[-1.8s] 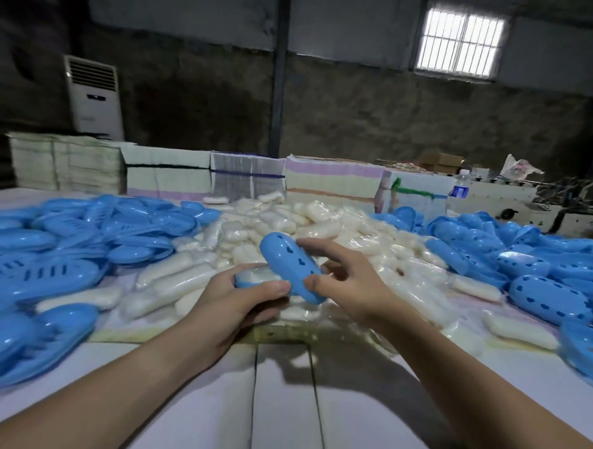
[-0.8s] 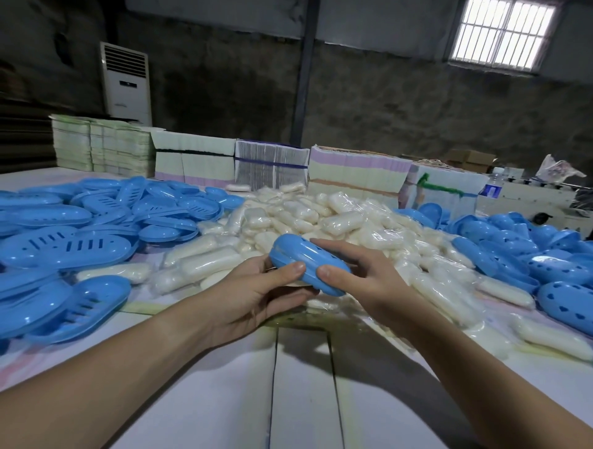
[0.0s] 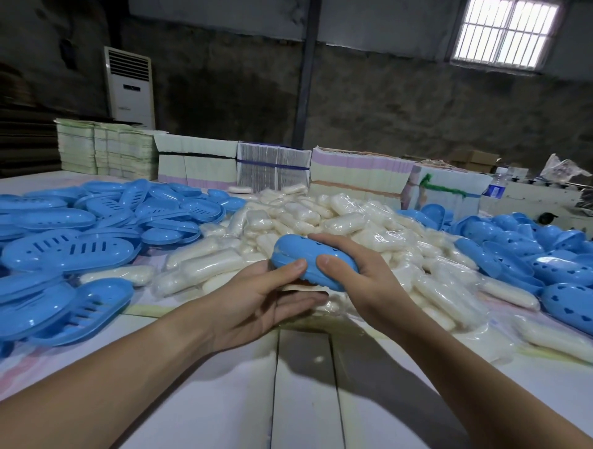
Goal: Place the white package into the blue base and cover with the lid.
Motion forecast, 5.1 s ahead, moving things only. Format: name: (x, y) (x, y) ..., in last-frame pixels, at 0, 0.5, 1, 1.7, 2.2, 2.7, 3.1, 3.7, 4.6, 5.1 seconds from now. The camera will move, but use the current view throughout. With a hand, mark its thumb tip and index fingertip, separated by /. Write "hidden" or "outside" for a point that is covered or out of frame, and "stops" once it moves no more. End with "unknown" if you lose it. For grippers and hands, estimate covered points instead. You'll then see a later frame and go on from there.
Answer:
blue lid with heart holes: (315, 257) (316, 267) (316, 268) (317, 265) (314, 269) (303, 260) (303, 256) (297, 263) (316, 249) (398, 259)
blue slotted base: (309, 276) (311, 286) (312, 287) (315, 285) (312, 287) (301, 278) (295, 271) (291, 278) (314, 270) (394, 274)
left hand: (305, 263)/(319, 262) (313, 274)/(326, 280) (313, 277)/(329, 284) (309, 272)/(321, 277) (307, 279)/(319, 284) (308, 265)/(307, 249) (280, 236)/(300, 240) (279, 232)/(302, 245) (300, 272)/(295, 238) (312, 305)/(322, 242)
right hand: (321, 260)/(307, 240) (323, 269)/(303, 249) (321, 270)/(302, 248) (324, 268)/(305, 245) (322, 269)/(299, 245) (312, 258)/(294, 243) (309, 249)/(295, 232) (295, 258)/(284, 239) (325, 278)/(320, 249) (401, 275)/(390, 241)

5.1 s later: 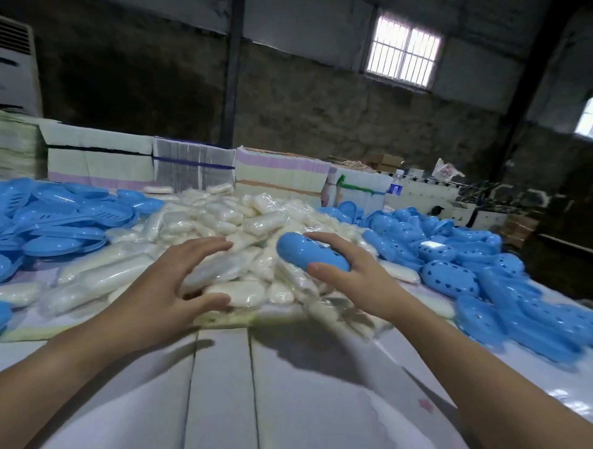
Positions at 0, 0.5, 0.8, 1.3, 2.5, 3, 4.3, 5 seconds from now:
blue lid with heart holes: (311, 252) hidden hidden hidden outside stops
blue slotted base: hidden hidden hidden hidden hidden hidden (195, 252) (229, 304)

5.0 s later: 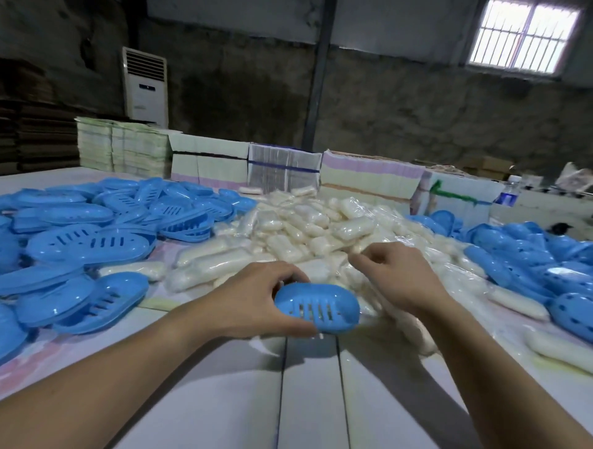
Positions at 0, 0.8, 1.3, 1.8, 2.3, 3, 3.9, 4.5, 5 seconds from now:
blue slotted base: (318, 307) (336, 333) (335, 329) (333, 329) (338, 334) (332, 338) hidden hidden (335, 337)
white wrapped package: hidden (368, 277) (358, 309) (353, 315) (332, 315) (327, 318) hidden hidden (331, 320)
blue lid with heart holes: outside outside outside outside outside outside outside (585, 340) (455, 273)
left hand: (317, 330)/(312, 290) (330, 352)/(330, 295) (334, 350)/(333, 280) (332, 346)/(329, 288) (333, 346)/(329, 285) (324, 341)/(323, 290) unknown
right hand: (350, 256)/(357, 271) (360, 282)/(358, 257) (371, 249)/(354, 238) (368, 265)/(365, 272) (346, 295)/(352, 308) (355, 328)/(341, 310) unknown

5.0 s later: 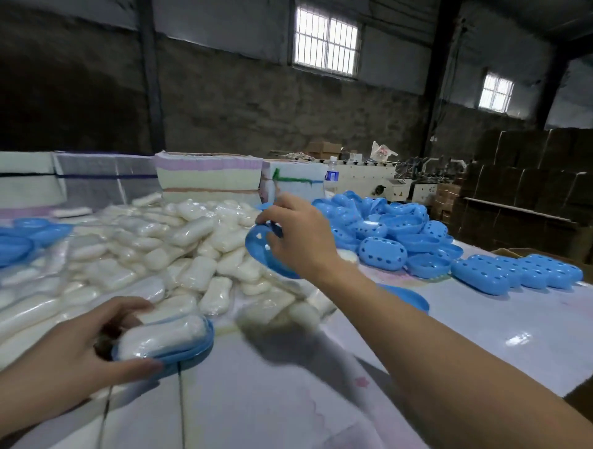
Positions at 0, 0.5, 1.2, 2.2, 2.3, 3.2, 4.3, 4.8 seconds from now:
blue slotted base: (170, 353) (111, 351) (114, 357) (172, 350) (172, 350) (145, 300) (154, 294) hidden
white wrapped package: (162, 337) (116, 350) hidden hidden hidden (139, 283) hidden hidden
blue lid with heart holes: (271, 251) (150, 329) (162, 335) (153, 300) (153, 300) (168, 265) (169, 279) (377, 251)
left hand: (148, 381)/(151, 308) (144, 371)/(153, 307) (146, 380)/(146, 305) (147, 321)/(159, 293) (146, 322)/(162, 294) (113, 283)/(143, 273) (139, 299)/(137, 263) (131, 341)/(132, 313)
right hand: (270, 229)/(259, 221) (126, 357)/(114, 322) (164, 368)/(131, 312) (130, 332)/(136, 262) (128, 332)/(138, 262) (148, 280)/(164, 237) (154, 307)/(158, 245) (368, 264)/(383, 235)

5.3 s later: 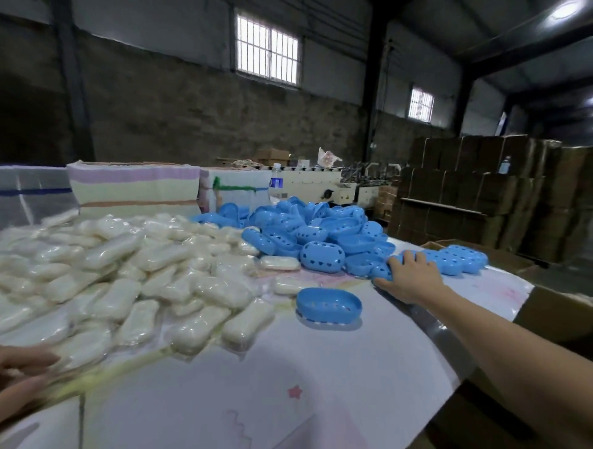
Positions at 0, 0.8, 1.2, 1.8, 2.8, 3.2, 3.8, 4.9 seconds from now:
blue lid with heart holes: (350, 261) (406, 270) stops
blue slotted base: hidden hidden hidden hidden outside outside outside (75, 382)

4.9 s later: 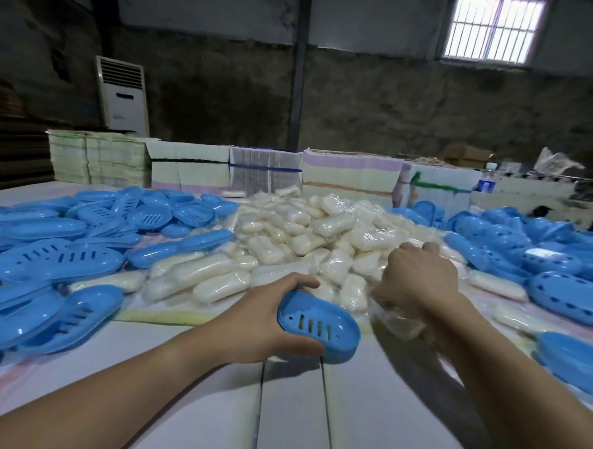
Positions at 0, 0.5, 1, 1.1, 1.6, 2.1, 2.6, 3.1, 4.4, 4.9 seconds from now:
blue slotted base: (319, 323) (315, 311) (305, 295) (300, 295) (295, 300) (296, 302) (313, 326) (316, 341) (292, 283) (284, 268)
white wrapped package: hidden (401, 254) (308, 271) (303, 274) (300, 288) (294, 290) (311, 312) (315, 325) hidden hidden
blue lid with heart holes: (567, 359) (567, 359) (567, 359) (567, 359) (567, 359) (567, 359) (567, 359) outside (297, 264) (294, 252)
left hand: (323, 348)/(321, 284) (325, 340)/(319, 269) (320, 317)/(296, 255) (317, 316)/(291, 257) (310, 317)/(291, 268) (310, 319)/(292, 270) (317, 354)/(314, 281) (315, 371)/(315, 291) (302, 296)/(286, 241) (303, 267)/(297, 262)
right hand: (372, 280)/(392, 273) (398, 239)/(405, 244) (327, 253)/(326, 245) (323, 258)/(320, 255) (324, 274)/(320, 273) (316, 280)/(311, 274) (496, 322)/(495, 294) (582, 392)/(538, 331) (306, 274)/(305, 247) (301, 265)/(294, 240)

